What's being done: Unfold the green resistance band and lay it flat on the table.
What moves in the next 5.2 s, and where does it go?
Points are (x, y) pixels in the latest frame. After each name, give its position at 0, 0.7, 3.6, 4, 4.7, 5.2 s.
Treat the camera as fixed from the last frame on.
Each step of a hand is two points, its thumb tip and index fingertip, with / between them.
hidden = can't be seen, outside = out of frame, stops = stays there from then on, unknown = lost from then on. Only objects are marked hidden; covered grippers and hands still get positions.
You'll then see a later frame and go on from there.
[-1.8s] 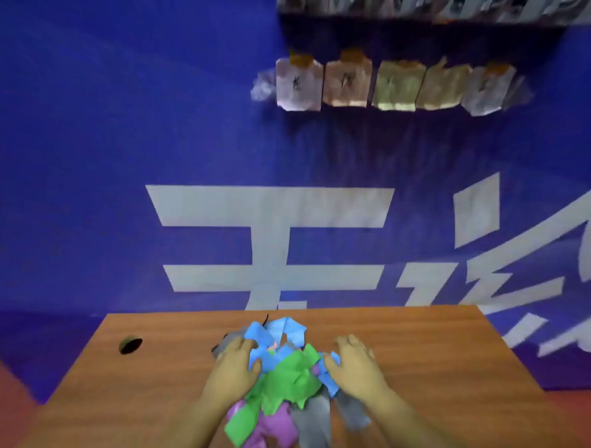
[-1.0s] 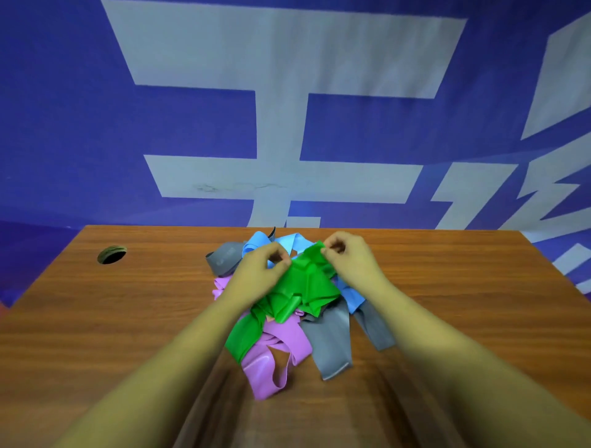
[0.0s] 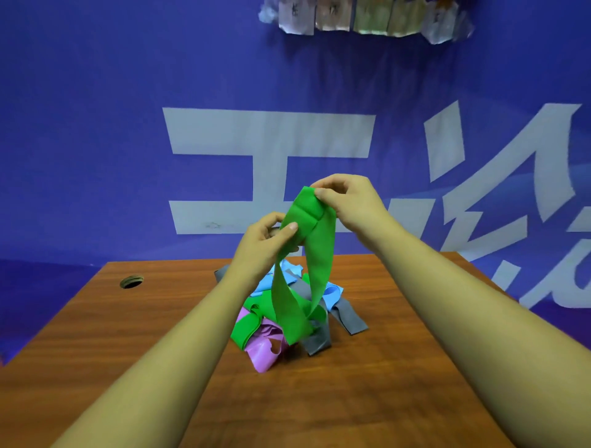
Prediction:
green resistance band: (312, 254) (310, 302) (294, 351) (295, 374) (287, 398) (281, 396)
left hand: (296, 226)/(301, 227) (295, 240)/(305, 242) (222, 379)/(224, 376) (221, 391)/(219, 393) (214, 396)/(211, 380) (203, 401)/(210, 386)
right hand: (318, 190)/(310, 190) (318, 227)/(313, 219) (369, 303)/(362, 303) (367, 338)/(359, 332) (375, 387)/(367, 379) (366, 387)/(354, 381)

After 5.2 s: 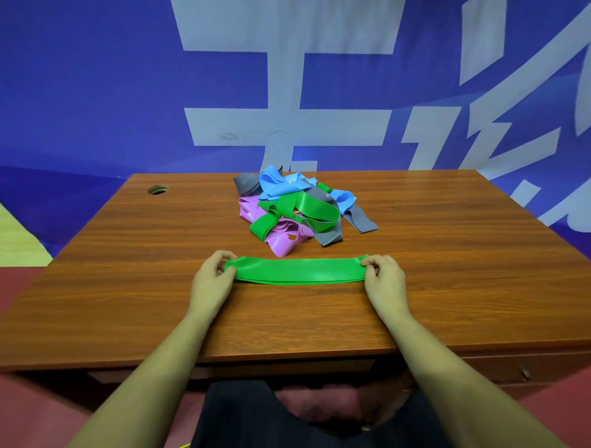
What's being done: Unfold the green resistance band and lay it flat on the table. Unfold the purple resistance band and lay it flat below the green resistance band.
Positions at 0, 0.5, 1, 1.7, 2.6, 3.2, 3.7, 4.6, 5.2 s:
purple resistance band: (286, 236) (286, 236) (286, 236) (285, 233) (294, 192) (293, 212) (299, 210) (306, 218) (307, 213)
left hand: (232, 270)/(237, 259) (230, 273)/(232, 257) (245, 253)/(243, 245) (293, 251)/(288, 248) (281, 194)/(273, 207) (289, 174)/(295, 168) (303, 181)/(308, 177) (298, 199)/(302, 197) (301, 186)/(299, 189)
right hand: (372, 267)/(362, 263) (370, 266)/(363, 261) (356, 248)/(355, 240) (302, 240)/(295, 237) (323, 164)/(320, 164) (313, 179)/(308, 194) (312, 180)/(311, 185) (320, 194)/(316, 190) (317, 185)/(318, 190)

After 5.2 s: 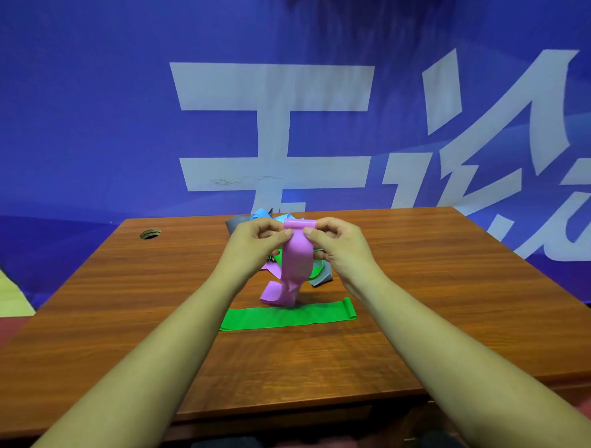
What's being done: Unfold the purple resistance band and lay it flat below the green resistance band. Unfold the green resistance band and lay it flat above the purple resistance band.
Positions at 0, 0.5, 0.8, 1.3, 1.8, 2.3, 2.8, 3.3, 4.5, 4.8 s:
purple resistance band: (295, 262) (297, 250) (302, 257) (300, 246) (290, 256) (290, 269) (279, 317) (282, 341) stops
green resistance band: (313, 268) (313, 268) (313, 268) (313, 268) (313, 268) (313, 268) (313, 268) (313, 268) (292, 247) (293, 244)
left hand: (289, 232)/(288, 235) (292, 205)/(293, 202) (290, 204)/(289, 205) (314, 235)/(310, 224) (285, 285)/(288, 281) (252, 305)/(253, 298) (214, 321)/(214, 313) (213, 341)/(215, 341) (280, 273)/(292, 263) (284, 264)/(285, 263)
right hand: (305, 231)/(306, 235) (308, 204)/(319, 200) (302, 203)/(304, 192) (305, 182)/(302, 181) (326, 200)/(324, 198) (346, 225)/(345, 222) (349, 304)/(351, 303) (357, 333)/(347, 331) (303, 279)/(302, 265) (312, 263)/(309, 264)

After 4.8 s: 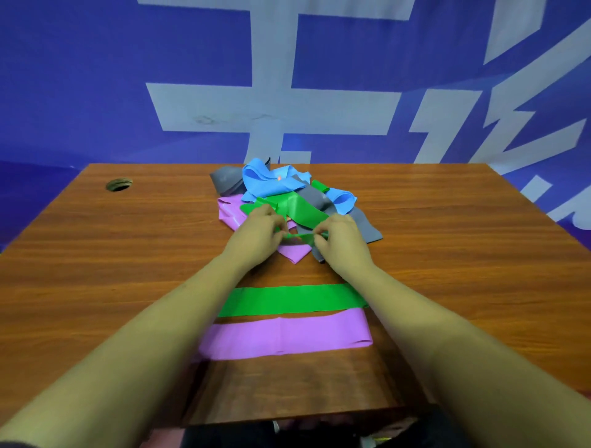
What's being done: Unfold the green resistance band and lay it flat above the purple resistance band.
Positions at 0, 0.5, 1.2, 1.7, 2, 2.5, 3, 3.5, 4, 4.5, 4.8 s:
green resistance band: (297, 214) (304, 194) (305, 230) (298, 280) (304, 262) (301, 247) (317, 229) (299, 262) (282, 276) (279, 296) (279, 299)
left hand: (283, 233)/(285, 232) (288, 124)/(288, 129) (265, 128)/(285, 174) (287, 149)/(291, 159) (301, 155)/(300, 163) (310, 194)/(317, 181) (308, 275)/(302, 270) (230, 273)/(234, 259) (211, 271)/(203, 269) (210, 274)/(205, 274) (206, 283)/(205, 275)
right hand: (319, 234)/(315, 234) (334, 161)/(330, 160) (309, 140)/(305, 138) (323, 157)/(323, 158) (321, 153)/(338, 136) (320, 129)/(317, 128) (367, 119)/(372, 120) (381, 203)/(383, 202) (368, 261)/(372, 264) (359, 280)/(361, 282) (360, 279)/(363, 269)

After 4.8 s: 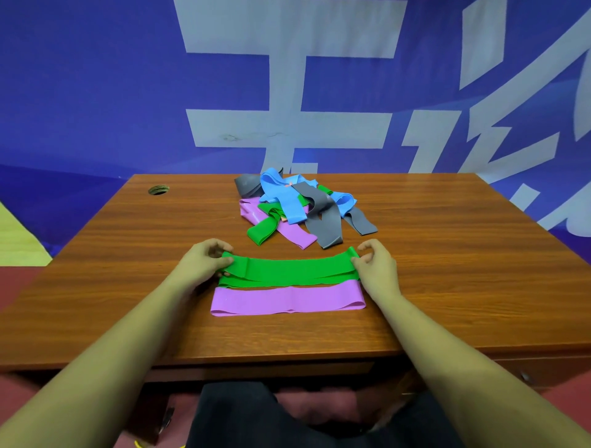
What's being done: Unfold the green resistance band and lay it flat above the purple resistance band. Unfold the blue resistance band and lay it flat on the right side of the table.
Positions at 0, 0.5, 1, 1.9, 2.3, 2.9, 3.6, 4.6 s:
blue resistance band: (284, 194) (284, 194) (284, 194) (284, 187) (294, 164) (292, 212) (354, 226) (433, 265)
left hand: (232, 259)/(232, 253) (226, 269)/(219, 259) (228, 251)/(227, 250) (289, 219)/(292, 218) (291, 160)/(297, 160) (305, 172)/(313, 166) (312, 256)/(310, 257) (377, 258)/(372, 247)
right hand: (355, 259)/(358, 250) (357, 268)/(359, 264) (357, 245)/(354, 241) (303, 220)/(300, 216) (307, 169)/(305, 165) (318, 131)/(319, 135) (422, 172)/(418, 178) (495, 259)/(500, 262)

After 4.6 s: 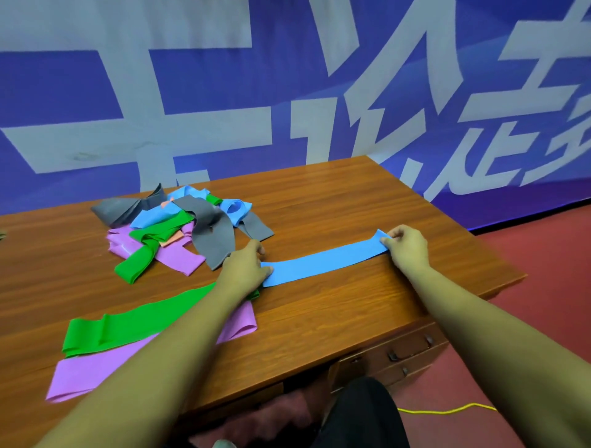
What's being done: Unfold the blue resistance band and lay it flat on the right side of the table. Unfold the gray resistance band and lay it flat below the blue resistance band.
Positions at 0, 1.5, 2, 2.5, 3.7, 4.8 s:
gray resistance band: (255, 226) (241, 199) (235, 182) (228, 191) (333, 294) (321, 290)
left hand: (270, 266)/(263, 255) (231, 199)/(231, 183) (242, 188)/(230, 186) (241, 192)/(241, 192) (275, 296)/(281, 294) (200, 255)/(201, 248)
right hand: (382, 239)/(387, 242) (252, 195)/(249, 190) (248, 143)/(240, 124) (267, 114)/(262, 103) (402, 257)/(402, 251) (240, 247)/(245, 238)

